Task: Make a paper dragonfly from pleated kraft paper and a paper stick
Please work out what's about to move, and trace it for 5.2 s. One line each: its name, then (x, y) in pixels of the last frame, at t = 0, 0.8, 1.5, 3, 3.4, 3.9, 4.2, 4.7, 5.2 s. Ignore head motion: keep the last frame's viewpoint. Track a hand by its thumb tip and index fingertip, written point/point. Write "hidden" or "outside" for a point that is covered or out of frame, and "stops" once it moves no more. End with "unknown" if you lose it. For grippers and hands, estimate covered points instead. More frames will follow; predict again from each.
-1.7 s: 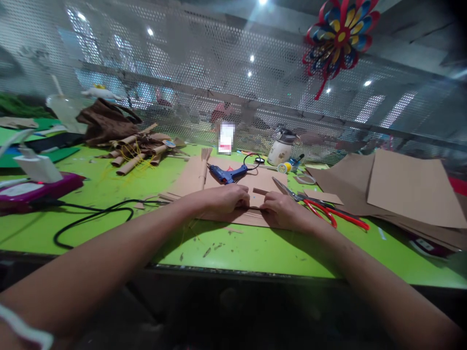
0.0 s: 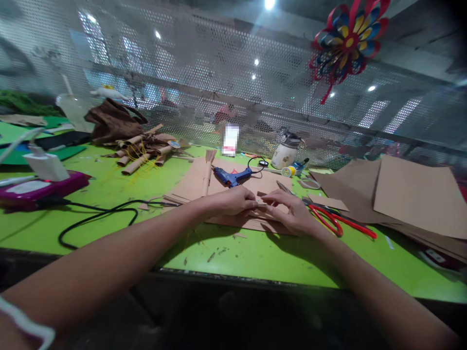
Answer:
left hand: (261, 205)/(248, 214) (261, 209)/(260, 216) (257, 212)/(249, 217) (261, 215)/(262, 216) (257, 214)/(255, 216) (252, 212)/(248, 213) (248, 210)/(247, 212) (247, 209)/(247, 212) (259, 216)/(255, 218)
right hand: (269, 207)/(261, 202) (269, 209)/(271, 214) (270, 208)/(274, 219) (265, 216)/(263, 218) (264, 215)/(267, 218) (271, 215)/(270, 218) (270, 215)/(271, 218) (269, 215)/(270, 218) (261, 218)/(262, 217)

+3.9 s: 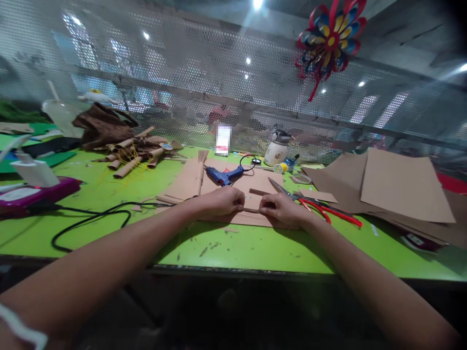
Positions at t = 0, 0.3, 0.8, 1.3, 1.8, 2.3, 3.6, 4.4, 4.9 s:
left hand: (243, 209)/(240, 210) (240, 207)/(239, 210) (239, 206)/(239, 210) (250, 212)/(247, 214) (245, 212)/(245, 215) (247, 213)/(242, 216) (245, 212)/(250, 214) (241, 215)/(236, 219) (242, 207)/(240, 210)
right hand: (262, 210)/(262, 213) (261, 211)/(262, 213) (260, 211)/(262, 213) (252, 214)/(254, 213) (253, 212)/(253, 214) (253, 212)/(256, 215) (258, 213)/(251, 210) (263, 220)/(265, 223) (262, 213)/(264, 217)

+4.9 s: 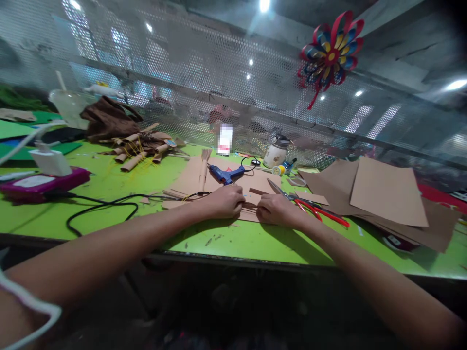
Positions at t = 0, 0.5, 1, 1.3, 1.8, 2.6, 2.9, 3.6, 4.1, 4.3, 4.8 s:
pleated kraft paper strip: (250, 205) (252, 192) (252, 199) (252, 201) (254, 204) (251, 201) (252, 203) (252, 203) (253, 198) (253, 198) (251, 202)
left hand: (243, 203)/(241, 207) (252, 195)/(247, 202) (252, 200)/(249, 209) (252, 204)/(251, 212) (248, 210)/(261, 209) (257, 202)/(253, 213) (257, 205)/(246, 214) (254, 205)/(257, 213) (258, 199)/(250, 208) (259, 203)/(252, 210) (258, 201)/(256, 209)
right hand: (261, 210)/(263, 214) (256, 193)/(256, 196) (256, 198)/(254, 201) (253, 200)/(255, 206) (259, 202)/(257, 207) (254, 201)/(253, 203) (254, 204)/(256, 205) (256, 201)/(254, 202) (258, 198)/(254, 197) (256, 198)/(253, 197) (253, 197)/(255, 200)

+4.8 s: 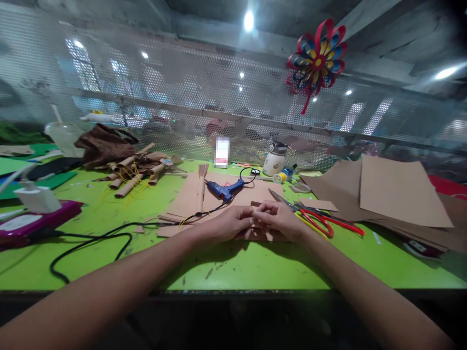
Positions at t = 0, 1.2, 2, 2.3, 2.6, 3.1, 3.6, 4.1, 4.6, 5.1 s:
pleated kraft paper strip: (253, 221) (258, 216) (258, 208) (258, 202) (252, 210) (248, 196) (246, 197) (250, 194) (252, 194) (248, 191)
left hand: (261, 220)/(260, 228) (259, 220)/(254, 228) (255, 212)/(254, 223) (250, 210)/(248, 222) (247, 211)/(245, 223) (251, 203)/(251, 195) (244, 194)/(243, 196) (249, 191)/(249, 193) stops
right hand: (255, 216)/(258, 218) (264, 207)/(261, 216) (268, 197)/(260, 201) (278, 190)/(270, 189) (263, 210)/(258, 207) (262, 200)/(260, 206) (259, 207)/(256, 208) (261, 205)/(260, 209) (262, 204)/(263, 209) (260, 205)/(263, 214)

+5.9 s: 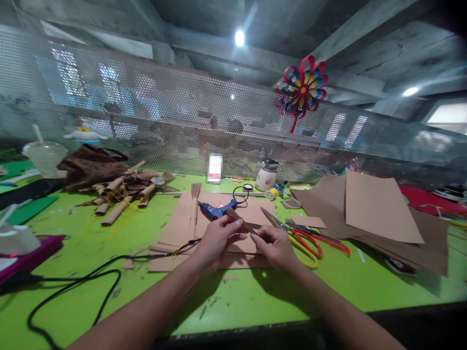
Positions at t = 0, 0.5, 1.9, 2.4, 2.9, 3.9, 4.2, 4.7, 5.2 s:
pleated kraft paper strip: (244, 224) (244, 223) (233, 209) (233, 208) (234, 211) stops
scissors with yellow and red handles: (290, 233) (290, 233) (289, 233) (289, 234) (295, 240) (277, 260) stops
left hand: (245, 222)/(244, 222) (246, 224)/(244, 223) (239, 215)/(240, 214) (238, 215)/(238, 214) (239, 217)/(237, 216) (243, 221)/(243, 217) (242, 221)/(241, 220) stops
right hand: (253, 237)/(258, 245) (252, 239)/(257, 248) (301, 246)/(296, 236) (302, 250)/(290, 230) (296, 251)/(288, 230) (267, 274)/(267, 247) (268, 278)/(267, 249) (268, 284)/(268, 252) (267, 283)/(270, 251)

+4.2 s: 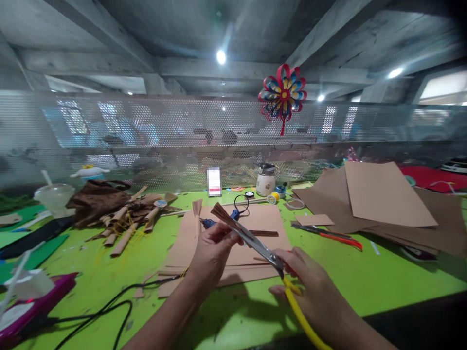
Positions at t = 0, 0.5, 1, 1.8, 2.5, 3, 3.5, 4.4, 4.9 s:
pleated kraft paper strip: (232, 225) (233, 227) (233, 227) (238, 234) (239, 237) (240, 236) (244, 234) (250, 241) (250, 247)
scissors with yellow and red handles: (281, 269) (281, 271) (281, 271) (282, 274) (282, 277) (283, 273) (309, 232) (309, 237) (309, 237)
left hand: (241, 233)/(240, 232) (239, 236)/(239, 235) (238, 236)/(237, 235) (242, 242)/(243, 242) (244, 245)/(245, 243) (245, 247)/(243, 245) (247, 242)/(246, 242) (251, 250)/(255, 248) (254, 247)/(258, 254)
right hand: (276, 289)/(272, 258) (277, 294)/(272, 261) (276, 294)/(273, 259) (277, 296)/(273, 261) (276, 299)/(275, 265) (279, 298)/(275, 270) (307, 240)/(308, 232) (249, 231)/(253, 239) (252, 239)/(255, 243)

